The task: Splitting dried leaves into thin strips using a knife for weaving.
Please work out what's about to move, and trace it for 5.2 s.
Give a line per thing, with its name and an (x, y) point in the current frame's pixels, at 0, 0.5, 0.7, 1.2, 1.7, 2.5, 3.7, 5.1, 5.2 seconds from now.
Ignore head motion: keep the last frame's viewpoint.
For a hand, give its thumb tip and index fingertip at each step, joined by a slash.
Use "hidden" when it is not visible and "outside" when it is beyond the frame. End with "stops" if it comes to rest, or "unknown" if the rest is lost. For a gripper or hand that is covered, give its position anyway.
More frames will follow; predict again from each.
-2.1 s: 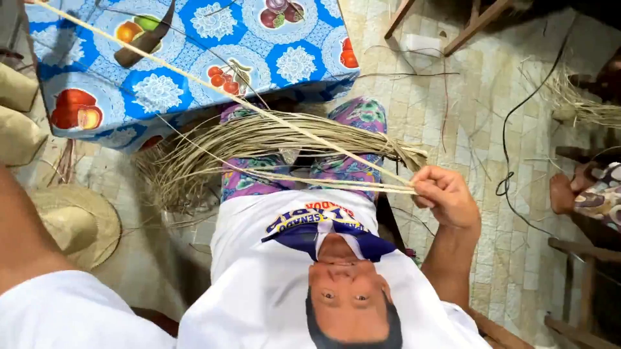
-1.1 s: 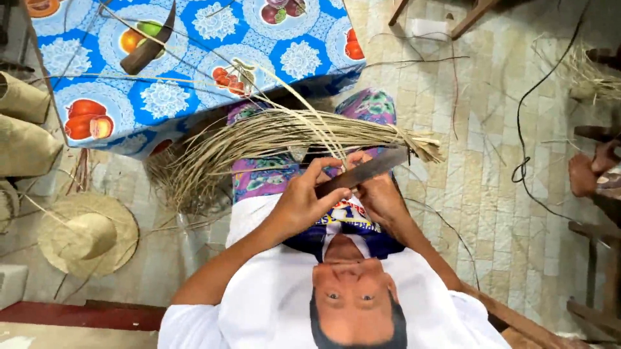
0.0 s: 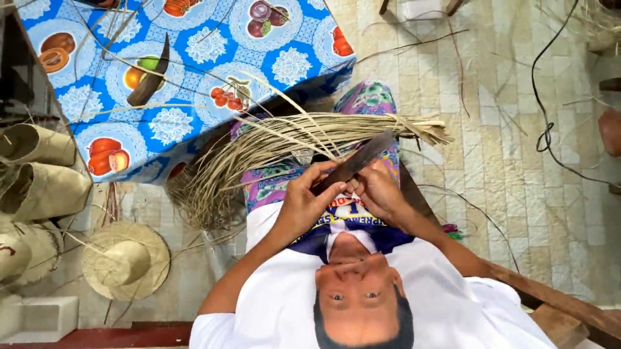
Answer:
straight dark-bladed knife: (353, 164) (355, 164) (351, 157) (294, 110) (93, 52) (329, 146) (351, 149) (52, 85) (24, 79)
long split dried leaf strips: (272, 97) (265, 104) (255, 111) (258, 109) (253, 116) (271, 101) (261, 90) (245, 83) (277, 59)
left hand: (350, 187)/(344, 164) (352, 185)/(348, 162) (346, 179)/(340, 160) (294, 138)/(286, 132) (97, 74)/(72, 70) (315, 168)/(307, 150) (348, 171)/(344, 147) outside outside/(31, 78)
right hand: (345, 162)/(342, 164) (348, 168)/(345, 172) (346, 168)/(343, 174) (348, 171)/(344, 177) (408, 165)/(402, 172) (350, 146)/(345, 154) (346, 152)/(347, 162) (449, 125)/(452, 137) (415, 132)/(417, 140)

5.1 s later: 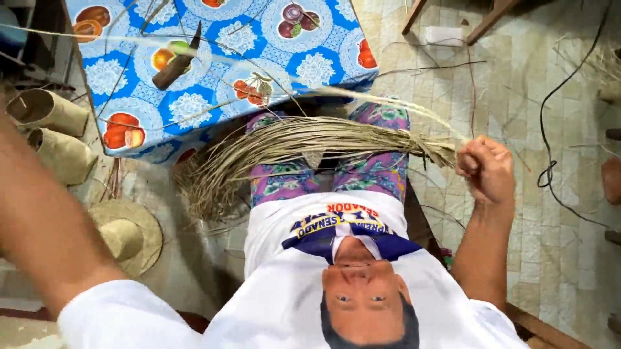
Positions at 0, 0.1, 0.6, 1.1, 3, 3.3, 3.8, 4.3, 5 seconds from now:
straight dark-bladed knife: (93, 55) (68, 46) (386, 148) (360, 128) hidden (374, 152) (375, 158) (376, 159) (266, 76)
long split dried leaf strips: (272, 80) (307, 60) (304, 73) (298, 76) (391, 123) (310, 113) (300, 107) (288, 118) (297, 112)
left hand: outside/(21, 37) (36, 7)/(75, 46) (367, 170)/(371, 151) (346, 149)/(343, 132) (63, 75)/(69, 94) (349, 170)/(350, 147) (372, 176)/(365, 160) (368, 178)/(361, 161) (263, 98)/(258, 88)
right hand: (464, 146)/(465, 157) (430, 148)/(431, 156) (378, 153)/(378, 168) (373, 157)/(365, 167) (464, 162)/(461, 168) (374, 158)/(374, 168) (368, 168)/(366, 178) (370, 165)/(365, 178) (409, 180)/(407, 191)

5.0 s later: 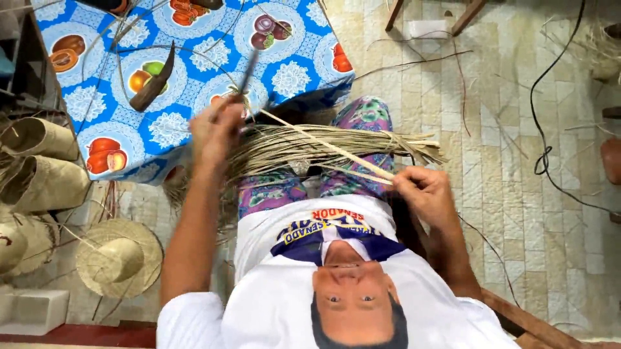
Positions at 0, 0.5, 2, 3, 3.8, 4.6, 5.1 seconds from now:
straight dark-bladed knife: (244, 85) hidden (214, 49) (322, 206) (367, 154) (363, 148) (244, 83)
long split dried leaf strips: (277, 119) (261, 119) (278, 109) (298, 107) (270, 129) (287, 107) (281, 109)
left hand: (242, 108)/(237, 98) outside/(13, 81) (211, 74)/(204, 57) (309, 206)/(315, 195) (358, 170)/(355, 176) (348, 168)/(350, 172) (232, 94)/(232, 112)
right hand: (394, 179)/(393, 189) (482, 162)/(486, 180) (379, 175)/(379, 175) (377, 156)/(375, 155) (357, 172)/(355, 175) (362, 179)/(363, 185) (407, 170)/(408, 174)

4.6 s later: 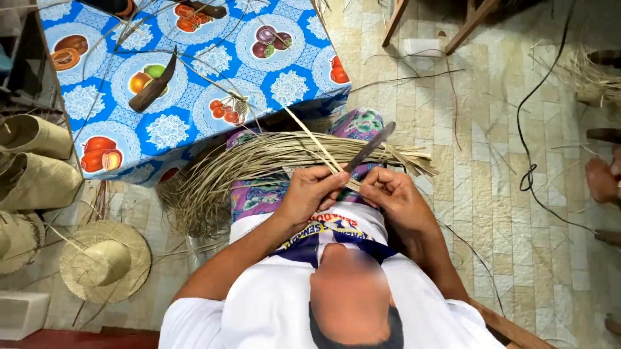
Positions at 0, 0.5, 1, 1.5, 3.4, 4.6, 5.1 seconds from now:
straight dark-bladed knife: (361, 155) (249, 88) (313, 122) (358, 147) hidden (307, 108) (370, 169)
long split dried leaf strips: (288, 112) (283, 114) (309, 98) (274, 116) (270, 93) (287, 100) (283, 100)
left hand: (345, 175)/(347, 178) (237, 97)/(236, 114) (206, 117)/(220, 123) (350, 162)/(347, 172) (30, 17)/(49, 25) (303, 112)/(303, 123) (351, 178)/(362, 175)
right hand: (359, 185)/(360, 191) (402, 179)/(403, 183) (384, 151)/(388, 157) (352, 165)/(355, 172) (407, 150)/(411, 157) (389, 177)/(386, 181) (369, 171)/(368, 175)

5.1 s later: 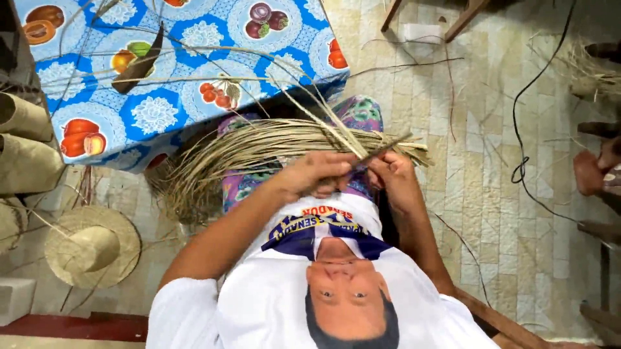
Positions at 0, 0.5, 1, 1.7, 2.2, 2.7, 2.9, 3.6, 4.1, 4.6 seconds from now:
straight dark-bladed knife: (371, 157) (359, 137) (238, 26) (367, 137) (236, 72) (374, 155) (360, 147) (307, 175) (354, 154) (357, 156)
long split dried leaf strips: (281, 82) (282, 70) (279, 65) (291, 69) (292, 86) (280, 92) (282, 97) (302, 91) (294, 92) (290, 94)
left hand: (351, 166)/(361, 163) (346, 142)/(337, 152) (234, 27)/(236, 41) (348, 150)/(357, 138) (235, 71)/(250, 72) (353, 165)/(355, 173) (346, 152)/(343, 162) (296, 182)/(297, 191) (339, 172)/(333, 173) (348, 173)/(349, 168)
right hand: (369, 160)/(367, 164) (368, 161)/(366, 166) (401, 165)/(398, 173) (374, 162)/(372, 167) (387, 163)/(384, 168) (366, 169)/(365, 173) (363, 169)/(361, 174) (385, 150)/(380, 153) (347, 170)/(345, 182) (350, 176)/(349, 187)

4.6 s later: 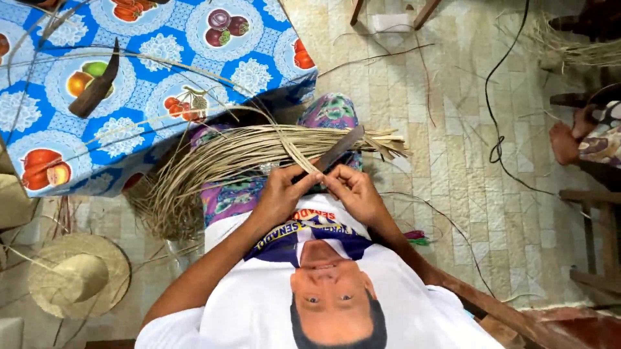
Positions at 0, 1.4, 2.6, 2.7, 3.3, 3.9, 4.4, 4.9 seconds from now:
straight dark-bladed knife: (330, 156) (242, 106) (338, 143) (335, 142) (321, 135) (302, 142) (285, 147) (341, 157)
long split dried leaf strips: (254, 101) (245, 123) (256, 118) (255, 118) (248, 111) (246, 120) (284, 93) (264, 102)
left hand: (322, 175)/(324, 169) (238, 113)/(252, 108) (333, 163)/(331, 149) (330, 161)/(329, 151) (325, 158)/(326, 156) (256, 118)/(265, 120) (271, 164)/(268, 136) (325, 176)/(333, 160)
right hand: (325, 177)/(326, 189) (386, 172)/(383, 179) (331, 173)/(330, 169) (331, 172)/(331, 168) (329, 171)/(329, 162) (344, 172)/(344, 175) (355, 153)/(352, 158) (340, 166)/(338, 169)

